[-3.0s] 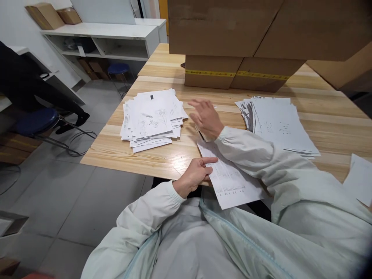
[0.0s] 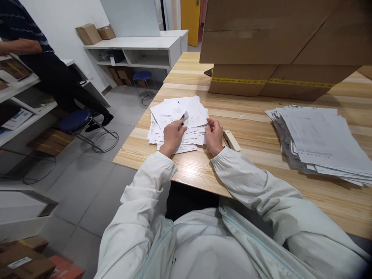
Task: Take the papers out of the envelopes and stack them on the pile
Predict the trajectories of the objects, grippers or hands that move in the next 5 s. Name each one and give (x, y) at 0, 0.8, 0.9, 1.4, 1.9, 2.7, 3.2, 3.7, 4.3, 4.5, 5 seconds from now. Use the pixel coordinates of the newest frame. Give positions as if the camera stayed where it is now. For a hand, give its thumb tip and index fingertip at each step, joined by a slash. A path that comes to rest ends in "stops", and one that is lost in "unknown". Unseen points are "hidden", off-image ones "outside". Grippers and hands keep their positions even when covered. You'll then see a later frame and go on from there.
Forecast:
sheet with ink drawings: (174, 118) (175, 119) (175, 119) (187, 140) (202, 174) (202, 186) (207, 192) (219, 188) (336, 205) (335, 201) (329, 196)
sheet with black bar: hidden hidden hidden hidden hidden hidden hidden (176, 179) (203, 189) stops
left hand: (184, 127)/(185, 120) (183, 125)/(186, 125) (182, 124)/(185, 125) (188, 162)/(193, 157) (182, 194)/(180, 185) unknown
right hand: (208, 127)/(205, 120) (199, 123)/(196, 118) (199, 123)/(197, 117) (211, 121)/(202, 132) (216, 171)/(215, 161) (225, 176)/(225, 160) (225, 185)/(220, 176) (240, 184)/(233, 175) (317, 166)/(290, 152) (313, 166)/(287, 152) (290, 164)/(270, 161)

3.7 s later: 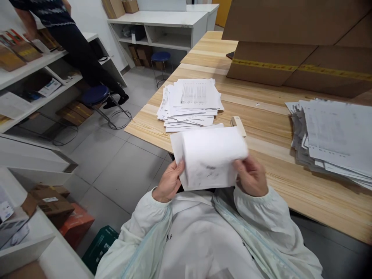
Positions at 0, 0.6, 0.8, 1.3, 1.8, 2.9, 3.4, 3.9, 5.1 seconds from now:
sheet with ink drawings: (213, 158) (330, 194) (330, 190) (324, 182) (208, 159) (223, 128) (239, 137) (271, 195) (266, 174)
sheet with black bar: (176, 149) (199, 162) (199, 162) (197, 160) (177, 144) hidden hidden hidden hidden
left hand: (186, 162)/(190, 158) (180, 156)/(185, 152) (179, 156)/(185, 152) (179, 155)/(184, 153) (184, 154)/(191, 152) (204, 128)/(206, 136) (215, 136)/(217, 135) (250, 181)/(254, 178) (247, 166)/(252, 153)
right hand: (235, 161)/(231, 154) (323, 157)/(299, 143) (319, 157)/(295, 143) (294, 153)/(274, 149) (223, 156)/(220, 160) (239, 130)/(232, 128) (250, 142)/(247, 138) (278, 174)/(273, 163) (234, 102)/(229, 101)

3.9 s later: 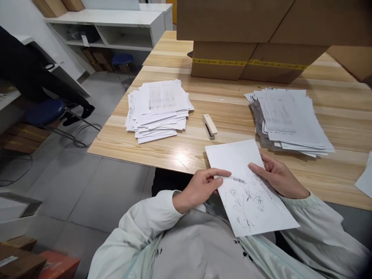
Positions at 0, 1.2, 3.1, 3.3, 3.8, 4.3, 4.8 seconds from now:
sheet with ink drawings: (247, 188) (240, 167) (278, 97) stops
sheet with printed table: (162, 98) (162, 98) (162, 98) (162, 98) (164, 96) (160, 94) (158, 87)
left hand: (227, 178)/(231, 173) (223, 162)/(226, 148) (165, 114)/(163, 106) (166, 114)/(163, 107) (165, 114)/(163, 106) (162, 111)/(162, 107) (149, 102)/(148, 94)
right hand: (249, 164)/(244, 154) (200, 103)/(196, 102) unknown

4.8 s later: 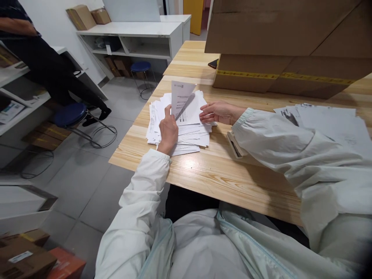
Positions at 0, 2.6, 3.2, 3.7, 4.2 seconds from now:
sheet with printed table: (181, 99) hidden (192, 104) (190, 124) (190, 124)
sheets with dense text: hidden (203, 182) (169, 185) (192, 178) (189, 182)
left hand: (173, 115)/(172, 106) (184, 177)/(187, 168) (156, 181)/(154, 171) (191, 178)/(162, 156) (205, 188)/(181, 161)

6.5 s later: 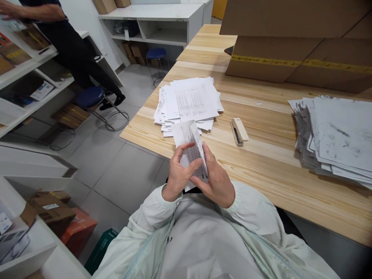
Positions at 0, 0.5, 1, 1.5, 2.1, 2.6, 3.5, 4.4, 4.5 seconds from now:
sheets with dense text: (191, 149) (190, 149) (192, 150) (213, 144) (209, 145) (224, 133) (230, 154) (266, 178) (269, 180)
left hand: (203, 158)/(194, 145) (200, 157)/(194, 147) (189, 150)/(189, 148) (171, 149)/(170, 136) (174, 147)/(185, 142) (193, 139)/(199, 140) (209, 158)/(196, 128) (244, 171)/(253, 167) (244, 171)/(253, 167)
right hand: (191, 174)/(205, 144) (190, 176)/(202, 145) (193, 180)/(204, 151) (226, 156)/(219, 157) (224, 157)/(220, 163) (233, 147)/(253, 125) (247, 155)/(236, 152) (285, 171)/(278, 161) unknown

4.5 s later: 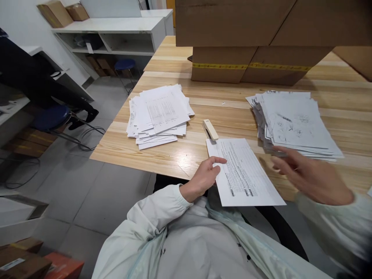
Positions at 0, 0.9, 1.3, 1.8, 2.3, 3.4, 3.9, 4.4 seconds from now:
sheet with printed table: (164, 108) (164, 108) (164, 108) (164, 107) (158, 101) (145, 104) (144, 104) (167, 120)
sheets with dense text: (241, 172) (240, 183) (225, 165) (249, 137) (277, 105) stops
left hand: (220, 168)/(226, 162) (218, 172)/(225, 169) (206, 188)/(229, 183) (165, 131)/(164, 122) (146, 116)/(147, 113) (162, 120)/(159, 114) (162, 120)/(159, 114) (168, 162)/(177, 163)

